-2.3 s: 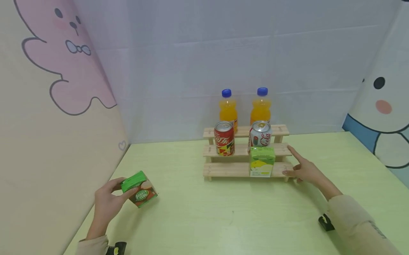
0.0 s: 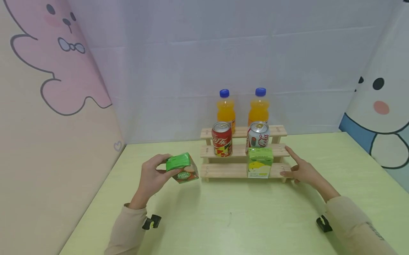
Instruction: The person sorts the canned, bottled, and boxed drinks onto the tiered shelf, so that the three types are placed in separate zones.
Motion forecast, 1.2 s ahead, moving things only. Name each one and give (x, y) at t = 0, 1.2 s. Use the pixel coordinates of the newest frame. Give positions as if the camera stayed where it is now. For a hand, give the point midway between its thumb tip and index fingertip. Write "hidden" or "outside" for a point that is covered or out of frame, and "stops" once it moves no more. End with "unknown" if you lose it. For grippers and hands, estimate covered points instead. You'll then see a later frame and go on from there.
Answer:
green and brown juice box: (183, 168) (209, 160)
left hand: (176, 165) (203, 157)

